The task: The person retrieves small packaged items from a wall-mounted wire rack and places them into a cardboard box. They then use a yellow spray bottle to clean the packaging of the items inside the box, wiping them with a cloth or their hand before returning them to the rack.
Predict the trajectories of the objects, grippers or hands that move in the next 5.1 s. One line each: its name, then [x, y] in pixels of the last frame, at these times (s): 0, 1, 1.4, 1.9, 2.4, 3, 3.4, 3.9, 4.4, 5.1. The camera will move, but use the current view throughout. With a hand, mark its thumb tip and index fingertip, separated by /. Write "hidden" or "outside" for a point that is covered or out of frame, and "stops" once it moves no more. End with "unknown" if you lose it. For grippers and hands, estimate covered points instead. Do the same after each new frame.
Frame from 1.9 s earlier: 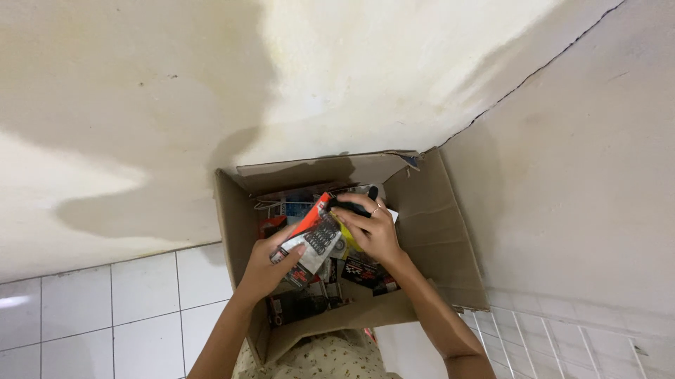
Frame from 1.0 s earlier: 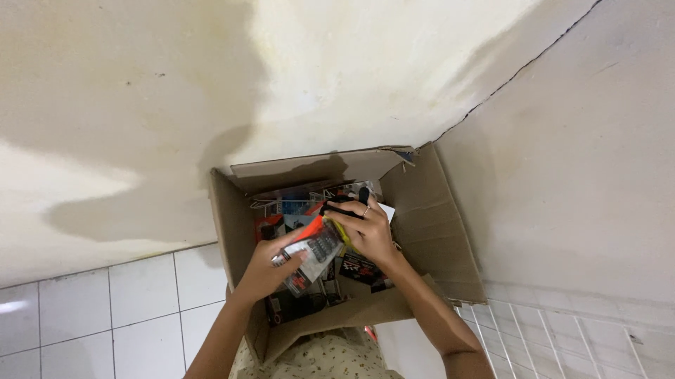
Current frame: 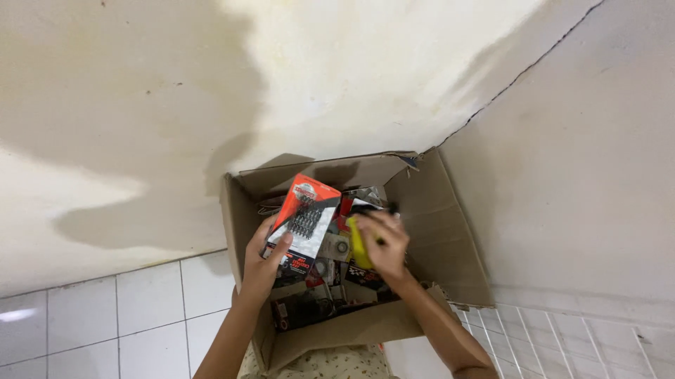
orange and white blister pack of springs: [304, 223] [335, 224] [322, 237] [316, 256] [303, 240] [287, 238] [281, 239] [281, 241] [288, 246] [302, 251]
yellow and black cloth: [362, 236] [341, 249] [332, 266] [316, 283] [319, 292] [323, 281] [318, 282] [326, 275] [320, 280] [321, 262]
left hand: [290, 235]/[287, 216] [309, 237]/[319, 224] [295, 237]/[319, 233] [300, 240]/[330, 249] [284, 239]/[317, 226] [245, 227]/[272, 197] [247, 227]/[280, 203] [249, 220]/[279, 203] [268, 224]/[296, 216] [295, 231]/[309, 225]
right hand: [360, 222]/[358, 221] [327, 260]/[320, 255] [321, 281]/[317, 279] [309, 311]/[304, 305] [299, 292]/[295, 281] [305, 278]/[304, 266] [303, 280]/[294, 269] [312, 265]/[306, 259] [309, 262]/[305, 251] [303, 283]/[302, 275]

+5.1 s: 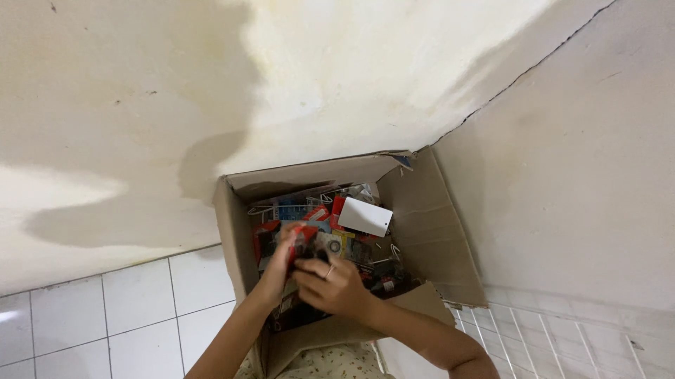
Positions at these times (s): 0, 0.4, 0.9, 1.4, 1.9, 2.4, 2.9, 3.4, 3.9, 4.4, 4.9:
orange and white blister pack of springs: [298, 253] [301, 255] [306, 268] [307, 265] [309, 265] [305, 259] [307, 264] [300, 245] [307, 251] [303, 265] [280, 251]
yellow and black cloth: [319, 263] [327, 273] [333, 273] [336, 269] [336, 274] [334, 266] [330, 270] [327, 268] [332, 268] [319, 269] [336, 245]
left hand: [291, 233]/[305, 226] [295, 234]/[311, 232] [301, 240]/[312, 229] [306, 239]/[312, 248] [306, 238]/[315, 248] [297, 237]/[310, 241] [304, 242]/[316, 244] [274, 238]/[291, 226] [291, 237]/[303, 216] [292, 238]/[303, 220] [235, 225]/[285, 208]
right hand: [301, 286]/[299, 278] [315, 251]/[312, 241] [314, 252]/[317, 246] [322, 246]/[329, 240] [316, 251]/[320, 245] [321, 238]/[327, 236] [318, 245]/[323, 242] [317, 244]/[317, 239] [324, 238]/[326, 235] [308, 272]/[317, 274] [332, 235]/[347, 217]

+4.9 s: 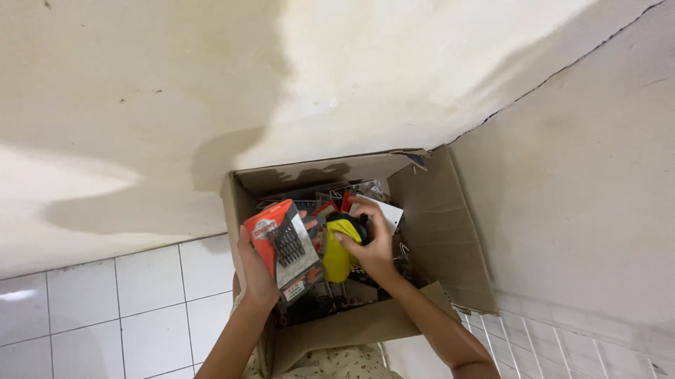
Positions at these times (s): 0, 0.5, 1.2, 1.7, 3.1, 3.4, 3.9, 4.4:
orange and white blister pack of springs: [286, 248] [282, 243] [281, 242] [301, 251] [311, 261] stops
yellow and black cloth: [342, 242] [326, 275] [308, 282] [333, 251] [339, 244] [337, 236] [322, 224] [335, 221]
left hand: [240, 222]/[290, 205] [242, 234]/[258, 206] [236, 223]/[277, 200] [276, 225]/[305, 212] [293, 231]/[321, 228] [290, 230]/[317, 223] [282, 224]/[309, 222] [271, 229]/[300, 215]
right hand: [338, 232]/[353, 214] [314, 276]/[310, 254] [302, 292]/[293, 279] [323, 252]/[319, 234] [331, 239]/[325, 228] [330, 239]/[323, 229] [319, 238]/[308, 230] [320, 235]/[308, 230]

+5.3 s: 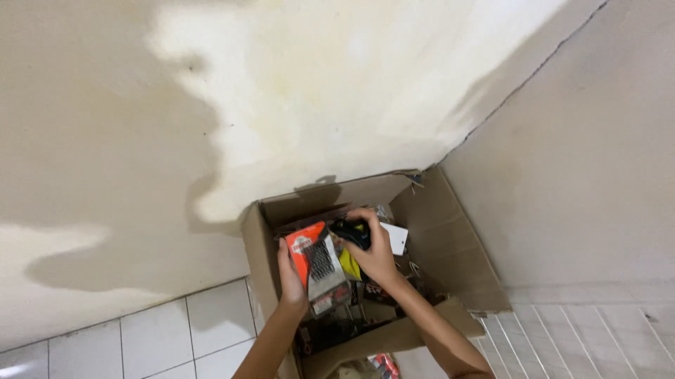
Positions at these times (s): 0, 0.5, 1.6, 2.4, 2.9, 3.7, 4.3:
orange and white blister pack of springs: [319, 264] [312, 260] [308, 255] [307, 258] [303, 248] [294, 251] [312, 243]
yellow and black cloth: [353, 244] [351, 240] [348, 256] [344, 263] [322, 282] [332, 288] [329, 300]
left hand: [281, 241]/[307, 230] [274, 233]/[305, 225] [277, 225]/[316, 219] [275, 223]/[317, 222] [269, 220]/[313, 216] [259, 223]/[299, 212] [293, 227]/[317, 212]
right hand: [344, 238]/[350, 217] [344, 242]/[341, 224] [340, 256]/[331, 243] [335, 266]/[329, 251] [318, 295]/[308, 282] [328, 301]/[313, 294] [312, 290]/[306, 275]

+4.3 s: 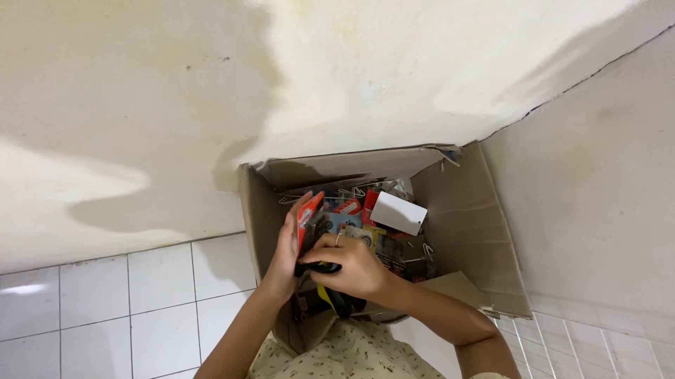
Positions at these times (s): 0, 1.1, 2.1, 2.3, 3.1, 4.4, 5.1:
orange and white blister pack of springs: [309, 226] [307, 249] [310, 227] [282, 233] [261, 226] [296, 229] [310, 249]
yellow and black cloth: [331, 284] [343, 241] [360, 217] [354, 224] [325, 245] [317, 272] [327, 256]
left hand: [286, 212]/[313, 193] [271, 219]/[308, 214] [254, 228]/[296, 210] [254, 233]/[279, 217] [237, 236]/[257, 214] [266, 225]/[278, 196] [293, 237]/[310, 210]
right hand: [313, 275]/[305, 261] [329, 229]/[324, 218] [336, 258]/[335, 255] [329, 272]/[323, 261] [312, 248]/[310, 237] [297, 263]/[295, 252] [308, 236]/[313, 230]

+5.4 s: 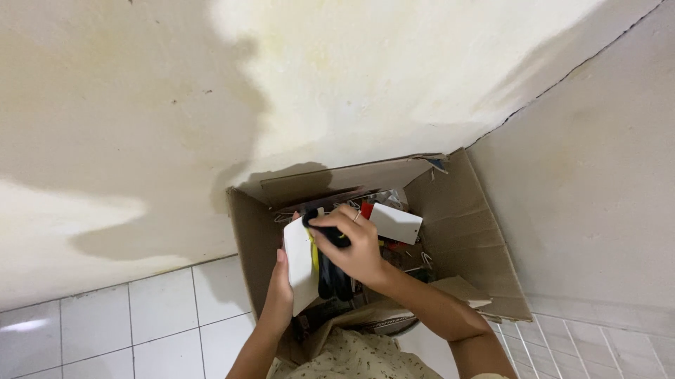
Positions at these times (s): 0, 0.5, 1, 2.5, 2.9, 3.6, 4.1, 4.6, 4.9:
orange and white blister pack of springs: [302, 263] [300, 260] [300, 268] [261, 250] [288, 285] outside outside outside outside
yellow and black cloth: [330, 253] [334, 248] [342, 249] [340, 205] [330, 205] [330, 205] hidden hidden hidden
left hand: [278, 246]/[296, 218] [271, 256]/[295, 237] [265, 255]/[293, 242] [218, 256]/[250, 240] [254, 278]/[272, 243] unknown
right hand: [315, 231]/[316, 222] [313, 233]/[312, 222] [317, 232]/[316, 221] [342, 259]/[342, 239] [291, 337]/[306, 288] outside outside outside outside

